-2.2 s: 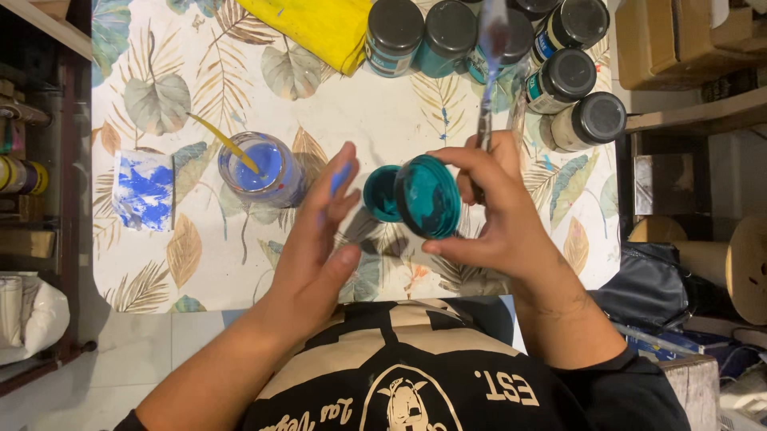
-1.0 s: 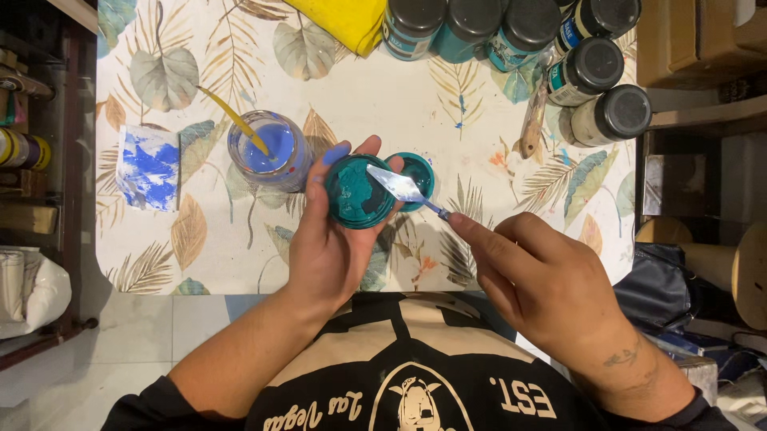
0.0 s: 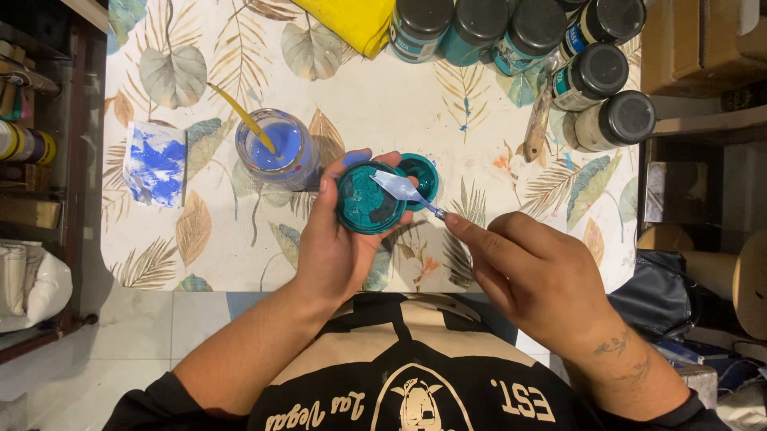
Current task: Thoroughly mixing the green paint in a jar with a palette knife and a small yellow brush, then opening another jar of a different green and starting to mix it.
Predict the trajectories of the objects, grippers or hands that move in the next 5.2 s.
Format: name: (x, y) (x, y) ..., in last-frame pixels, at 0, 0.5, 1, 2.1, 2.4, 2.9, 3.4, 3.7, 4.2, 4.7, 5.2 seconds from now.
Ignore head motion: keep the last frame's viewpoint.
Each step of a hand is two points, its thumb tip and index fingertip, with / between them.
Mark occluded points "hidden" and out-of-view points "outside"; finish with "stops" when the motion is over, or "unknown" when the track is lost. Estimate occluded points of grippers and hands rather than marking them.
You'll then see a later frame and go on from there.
black jar lid with teal paint inside: (370, 198) (372, 189) (383, 197) (370, 191) (374, 198) (377, 198) (368, 192) (375, 195) (373, 186) (367, 181) (375, 190)
palette knife with dark wooden handle: (445, 215) (455, 210) (451, 202) (469, 220) (469, 217) (444, 215) (451, 207) (436, 211) (461, 194) (442, 200) (442, 191)
left hand: (328, 181)/(364, 159) (329, 164)/(373, 148) (347, 154)/(400, 157) (322, 167)/(386, 151) (331, 163)/(396, 164) (340, 157)/(403, 171) (332, 153)/(394, 160) (342, 153)/(403, 168) (348, 162)/(401, 157) (319, 152)/(381, 139) (344, 142)/(404, 167)
right hand: (476, 252)/(453, 220) (497, 243)/(468, 215) (488, 235)/(462, 206) (509, 252)/(482, 220) (509, 248)/(478, 216) (485, 245)/(453, 215) (487, 234)/(463, 211) (470, 240)/(447, 214) (503, 220)/(474, 195) (475, 231)/(452, 200) (479, 215)/(451, 188)

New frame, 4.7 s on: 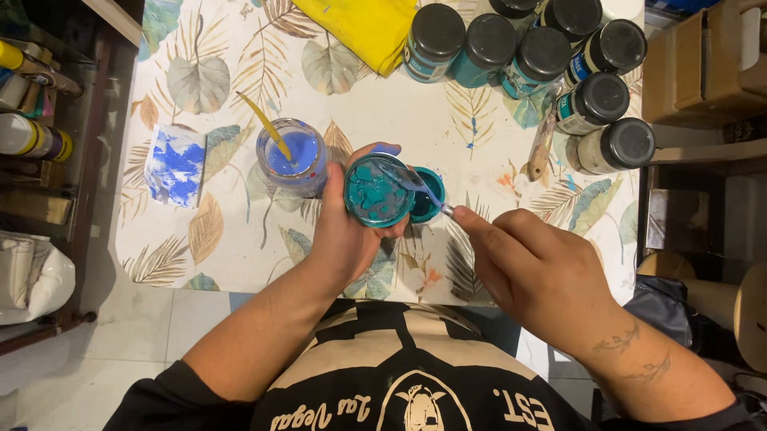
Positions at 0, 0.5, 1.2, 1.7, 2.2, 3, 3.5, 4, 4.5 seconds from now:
black jar lid with teal paint inside: (379, 190) (386, 199) (387, 183) (381, 184) (380, 188) (378, 187) (385, 180) (388, 161) (396, 171)
palette knife with dark wooden handle: (451, 212) (451, 203) (474, 181) (475, 207) (471, 226) (459, 223) (475, 210) (495, 201) (479, 202)
left hand: (336, 161)/(395, 151) (359, 153)/(415, 179) (363, 145)/(418, 152) (350, 145)/(413, 157) (342, 152)/(407, 160) (340, 153)/(407, 164) (353, 147)/(406, 141) (369, 143)/(393, 118) (384, 167)/(404, 126)
right hand: (481, 243)/(461, 211) (486, 227)/(460, 200) (518, 199)/(487, 182) (528, 225)/(488, 210) (504, 253)/(478, 232) (489, 248)/(467, 228) (508, 228)/(487, 215) (524, 218)/(509, 204) (502, 220)/(489, 205)

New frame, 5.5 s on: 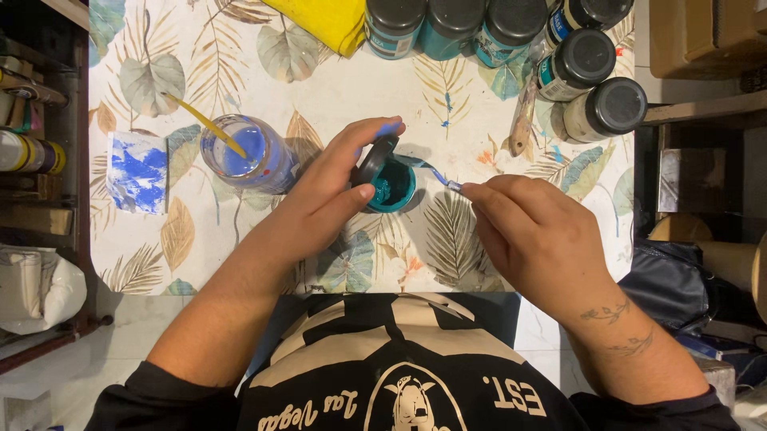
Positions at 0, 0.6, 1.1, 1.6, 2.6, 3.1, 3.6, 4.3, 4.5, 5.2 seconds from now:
black jar lid with teal paint inside: (375, 165) (390, 178) (394, 180) (383, 167) (367, 151) (349, 144) (341, 151) (361, 160) (364, 160) (367, 167)
palette knife with dark wooden handle: (457, 187) (469, 190) (469, 197) (456, 204) (464, 209) (473, 156) (419, 172) (438, 133) (441, 121) (459, 120)
left hand: (375, 183)/(394, 125) (399, 214)/(410, 141) (401, 212)/(420, 152) (386, 202)/(399, 133) (345, 164)/(373, 105) (307, 106)/(368, 113) (308, 103)/(355, 132) (346, 119)/(381, 146) (351, 126)/(384, 143) (351, 146)/(393, 137)
right hand: (482, 206)/(467, 188) (495, 208)/(480, 192) (487, 211)/(477, 198) (477, 227)/(465, 207) (487, 230)/(478, 217) (511, 191)/(532, 165) (444, 201)/(453, 196) (464, 89)/(523, 54) (480, 65)/(528, 40) (510, 47)/(547, 46)

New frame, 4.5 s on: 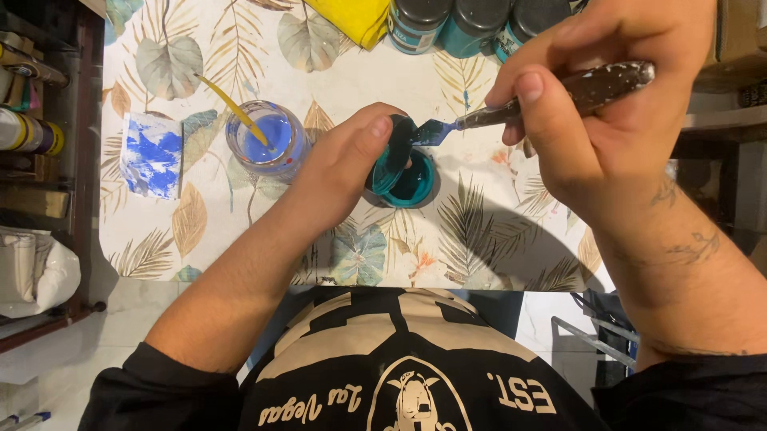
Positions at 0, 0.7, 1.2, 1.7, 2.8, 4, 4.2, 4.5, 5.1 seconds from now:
black jar lid with teal paint inside: (391, 154) (393, 162) (376, 148) (377, 162) (364, 164) (357, 155) (359, 153) (380, 145) (428, 187)
palette knife with dark wooden handle: (485, 117) (492, 118) (469, 112) (468, 127) (459, 142) (449, 182) (441, 177) (523, 177) (607, 211)
left hand: (382, 119)/(409, 139) (382, 139)/(419, 132) (342, 128)/(396, 103) (319, 139)/(398, 123) (298, 142)/(376, 121) (296, 136)/(362, 107) (295, 137)/(359, 107) (356, 135)/(381, 99) (437, 228)/(460, 174)
right hand: (529, 63)/(584, 41) (551, 48)/(587, 49) (486, 65)/(532, 20) (494, 63)/(543, 45) (508, 70)/(536, 73) (509, 175)/(543, 158) (490, 183)/(528, 168) (608, 191)/(642, 172) (698, 226)/(723, 222)

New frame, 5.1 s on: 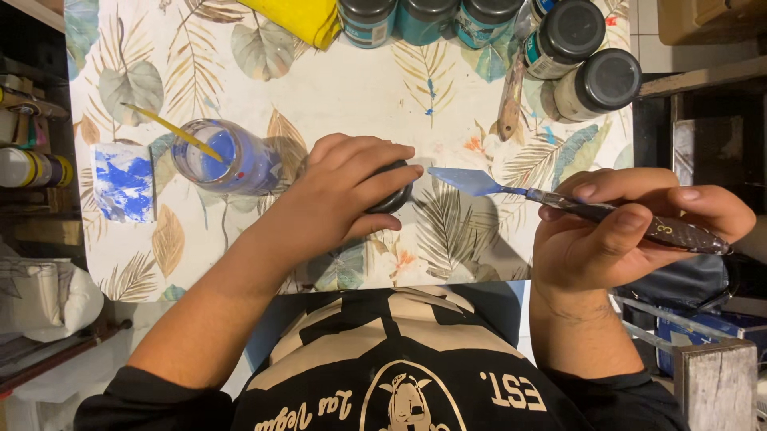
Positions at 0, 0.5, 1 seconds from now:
black jar lid with teal paint inside: (388, 188) (332, 93) (349, 105)
palette knife with dark wooden handle: (554, 200) (554, 181) (500, 158)
left hand: (401, 229)/(415, 171) (286, 61)/(339, 52) (311, 108)/(314, 74)
right hand: (643, 209)/(678, 200) (642, 176)/(658, 165) (578, 151)/(566, 137)

